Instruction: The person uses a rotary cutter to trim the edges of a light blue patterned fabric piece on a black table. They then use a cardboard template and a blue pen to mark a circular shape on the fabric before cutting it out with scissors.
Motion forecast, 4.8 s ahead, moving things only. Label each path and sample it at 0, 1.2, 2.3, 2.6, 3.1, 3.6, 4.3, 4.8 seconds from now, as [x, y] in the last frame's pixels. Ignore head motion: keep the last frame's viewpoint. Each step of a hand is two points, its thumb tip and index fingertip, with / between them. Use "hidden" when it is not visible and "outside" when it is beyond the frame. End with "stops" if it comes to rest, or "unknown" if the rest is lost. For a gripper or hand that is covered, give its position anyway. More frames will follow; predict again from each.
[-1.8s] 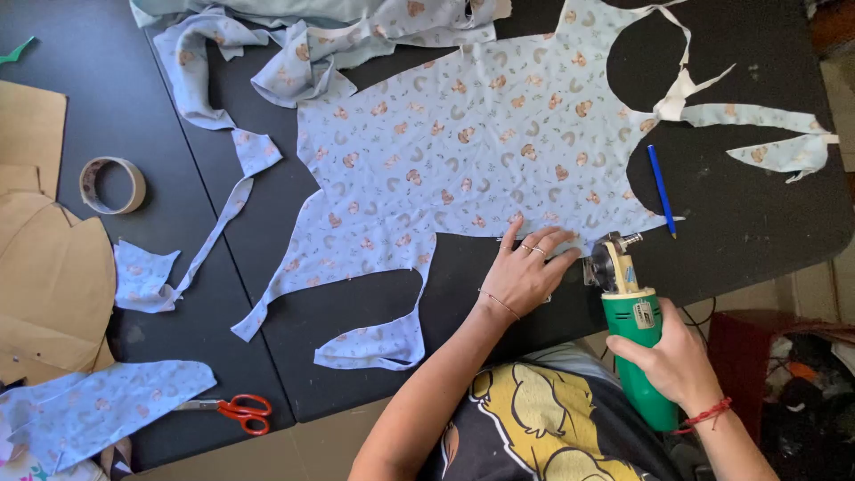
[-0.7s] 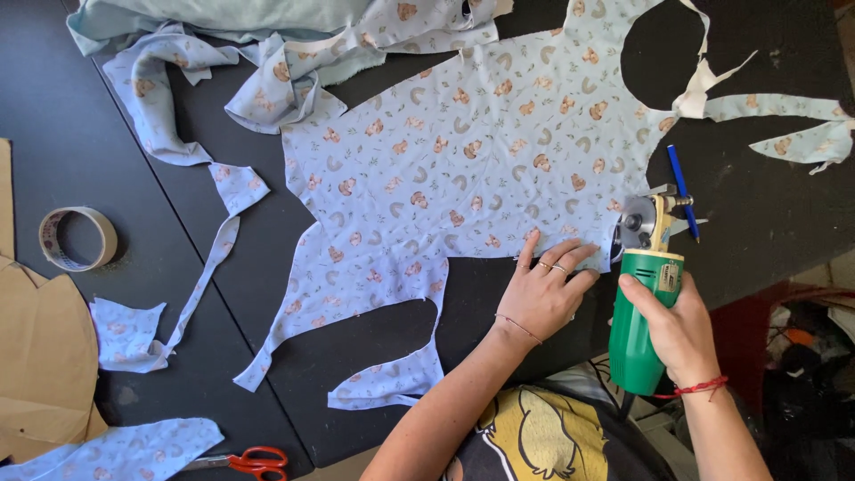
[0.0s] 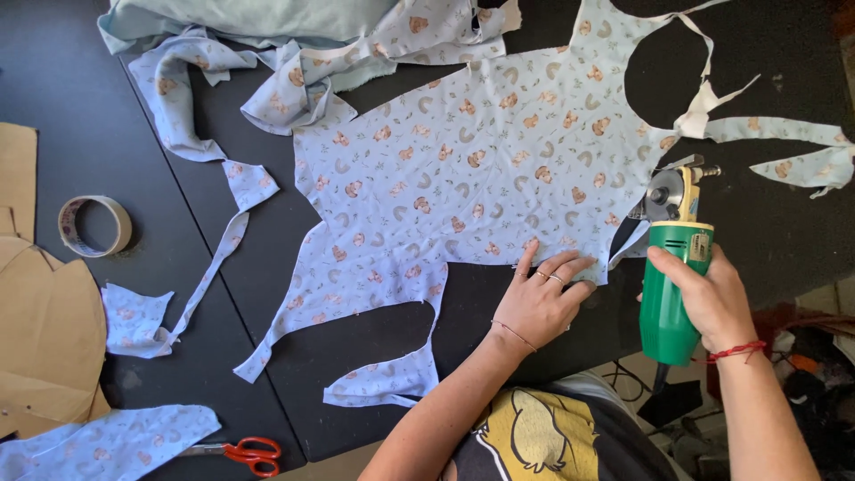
green electric rotary cutter: [675, 259] [734, 177] [696, 96] [670, 76] [626, 59] [592, 52] [551, 69] [527, 97]
left hand: [581, 289]/[588, 288] [589, 291]/[589, 296] [565, 265]/[568, 259] [565, 266]/[566, 262] [559, 269]/[560, 265] [553, 274]/[556, 265] [552, 279]/[552, 257] [551, 276]/[549, 256]
right hand: [650, 251]/[666, 252] [704, 189]/[708, 162] [684, 131]/[686, 96] [680, 114]/[657, 70] [648, 94]/[609, 26] [625, 75]/[573, 46] [592, 78]/[542, 64] [569, 97]/[512, 88]

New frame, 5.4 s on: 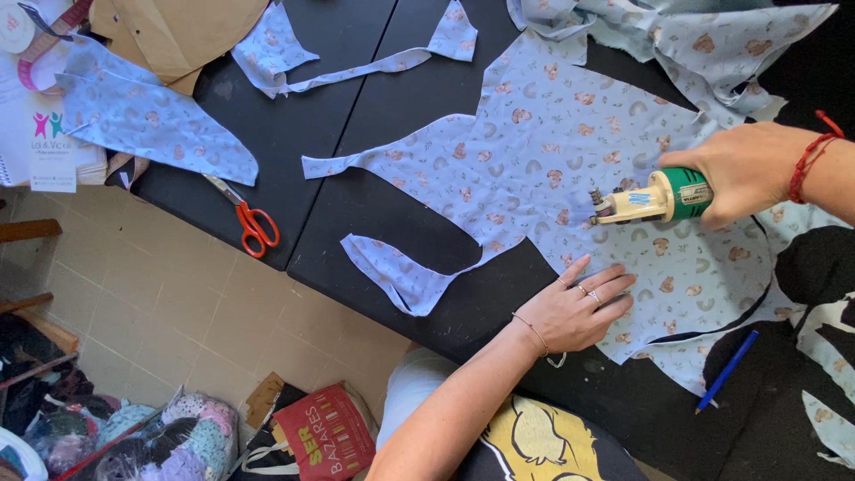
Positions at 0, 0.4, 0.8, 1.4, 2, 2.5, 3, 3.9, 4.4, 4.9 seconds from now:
green electric rotary cutter: [679, 194] [651, 208] [622, 213] [675, 255] [704, 335] [748, 355] [705, 404] [683, 346] [640, 310] [623, 341]
large light blue patterned fabric: [581, 154] [581, 154] [581, 154] [593, 148] [602, 162] [605, 161] [596, 148] stops
left hand: [608, 315]/[625, 302] [609, 317]/[626, 304] [609, 318]/[623, 304] [517, 230]/[525, 217] [506, 198]/[504, 189] [434, 115]/[414, 113] [605, 350]/[619, 349] [601, 356]/[610, 352] [598, 356]/[614, 347] [536, 316]/[543, 310]
right hand: [707, 227]/[667, 170] [674, 242]/[644, 189] [636, 249]/[621, 203] [672, 296]/[684, 248] [680, 364]/[715, 325] [703, 370]/[758, 354] [684, 433]/[708, 393] [675, 380]/[684, 332] [638, 346]/[646, 291] [599, 367]/[622, 328]

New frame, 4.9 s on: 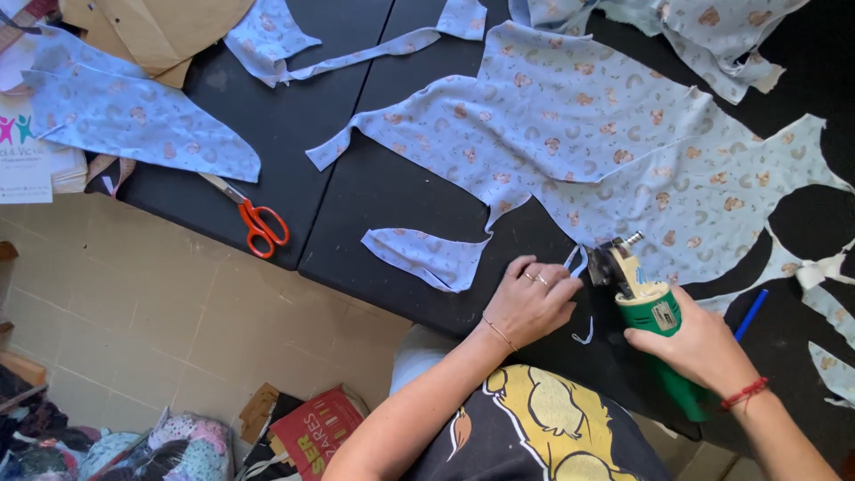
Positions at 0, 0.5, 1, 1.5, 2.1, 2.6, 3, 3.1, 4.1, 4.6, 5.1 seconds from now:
green electric rotary cutter: [649, 311] [639, 292] [640, 261] [612, 232] [557, 280] [553, 263] [557, 246] [559, 240] [771, 432] [750, 421] [722, 408]
rounded blue fabric cutout: hidden hidden hidden hidden hidden hidden hidden hidden [699, 218] [564, 259] [190, 133]
left hand: [566, 293]/[576, 286] [560, 282]/[571, 278] [554, 283]/[569, 277] [544, 288]/[553, 288] [481, 187]/[466, 177] [517, 173]/[524, 170] [516, 174]/[523, 171] [516, 174]/[523, 171] [615, 278]/[625, 253] [588, 255]/[584, 237] [151, 87]/[148, 55]
right hand: [629, 338]/[645, 299] [617, 315]/[639, 282] [624, 291]/[640, 254] [604, 266]/[615, 226] [529, 274]/[560, 272] [526, 251]/[553, 257] [530, 234]/[560, 236] [531, 230]/[559, 235] [739, 419]/[776, 447] unknown

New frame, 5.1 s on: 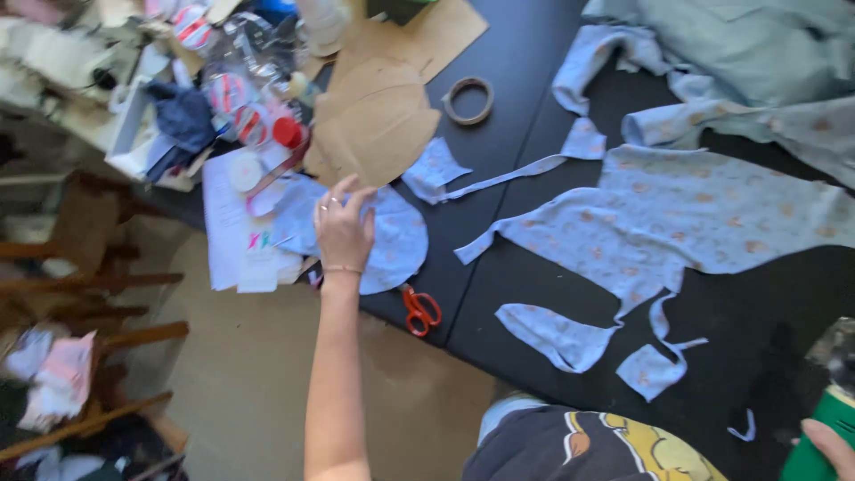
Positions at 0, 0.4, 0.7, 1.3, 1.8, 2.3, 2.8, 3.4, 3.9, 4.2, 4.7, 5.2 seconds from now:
green electric rotary cutter: outside outside [829, 446] [787, 309] [757, 283] [701, 270] [647, 248] [599, 309] [575, 273] [583, 249] [603, 210] [615, 187]
left hand: [378, 215]/[383, 197] [665, 305]/[683, 296] [627, 299]/[642, 300] [599, 270]/[587, 260] [619, 288]/[552, 240] [618, 289]/[545, 240] [619, 289]/[546, 239] [544, 221]/[533, 201] [542, 213]/[557, 209] [543, 214]/[556, 211] [545, 217]/[552, 215] [542, 218]/[547, 219]

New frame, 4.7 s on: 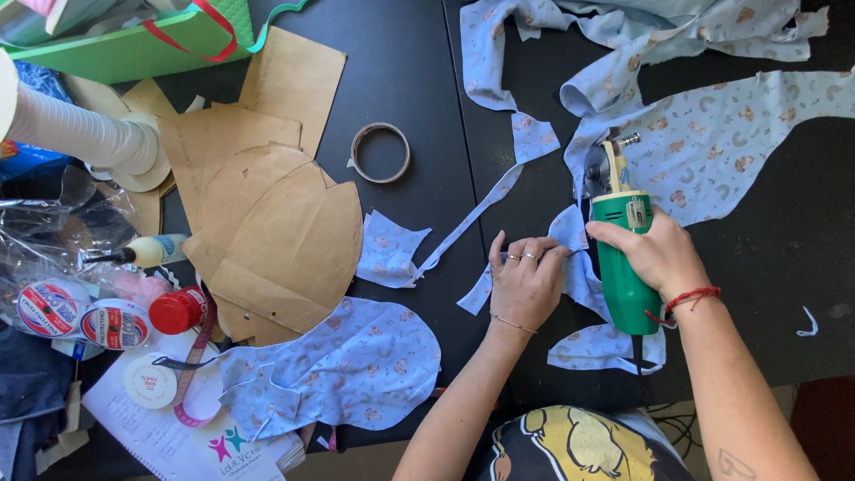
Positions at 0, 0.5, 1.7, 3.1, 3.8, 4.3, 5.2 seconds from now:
green electric rotary cutter: [623, 224] [622, 194] [821, 345] [815, 281] outside outside outside
large light blue patterned fabric: [695, 144] [695, 144] [744, 159] [768, 158] [768, 158] [764, 164] [750, 160]
long blue fabric offcut: [574, 261] [580, 275] [527, 268] stops
left hand: [560, 258]/[566, 253] [560, 264]/[565, 261] [702, 269]/[715, 248] [714, 254]/[737, 248] [718, 255]/[742, 249] [801, 244]/[818, 227] [794, 232]/[815, 225]
right hand: [593, 225]/[611, 226] [591, 189]/[608, 201] [803, 344]/[803, 334] [804, 262]/[792, 277] [846, 231]/[832, 240] outside [847, 234]/outside

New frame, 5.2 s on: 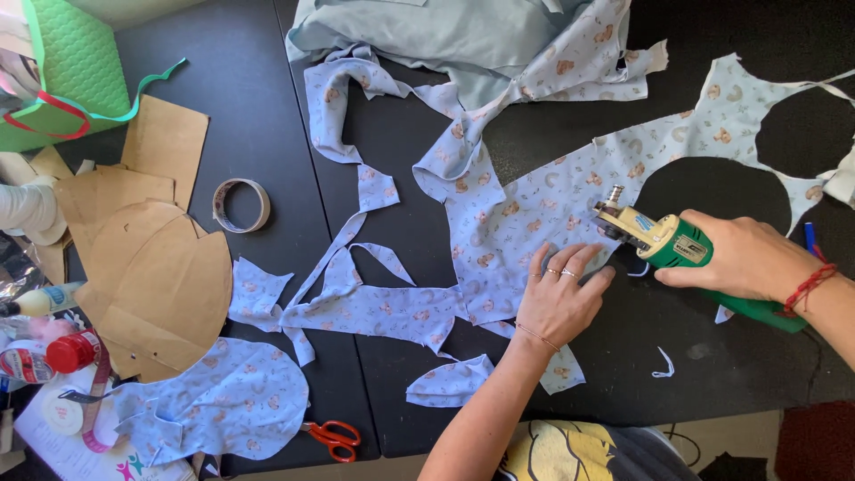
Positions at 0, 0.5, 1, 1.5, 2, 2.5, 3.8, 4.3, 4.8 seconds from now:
green electric rotary cutter: [677, 244] [668, 306] [611, 299] [622, 263] [692, 253] [709, 223] [662, 196] [637, 188] [611, 182]
large light blue patterned fabric: [554, 207] [559, 200] [553, 198] [552, 197] [547, 212] [546, 226] [512, 225] stops
left hand: [596, 278]/[608, 273] [568, 257]/[566, 249] [553, 255]/[557, 249] [548, 255]/[555, 245] [553, 258]/[549, 244] [448, 241]/[448, 193] [582, 260]/[586, 247] [581, 264]/[584, 250] [585, 267]/[586, 252]
right hand: [657, 278]/[681, 247] [638, 308]/[659, 291] [593, 280]/[612, 291] [606, 241]/[622, 264] [663, 266]/[689, 253] [690, 256]/[707, 218] [654, 234]/[662, 190] [630, 228]/[630, 186] [609, 221]/[604, 172]

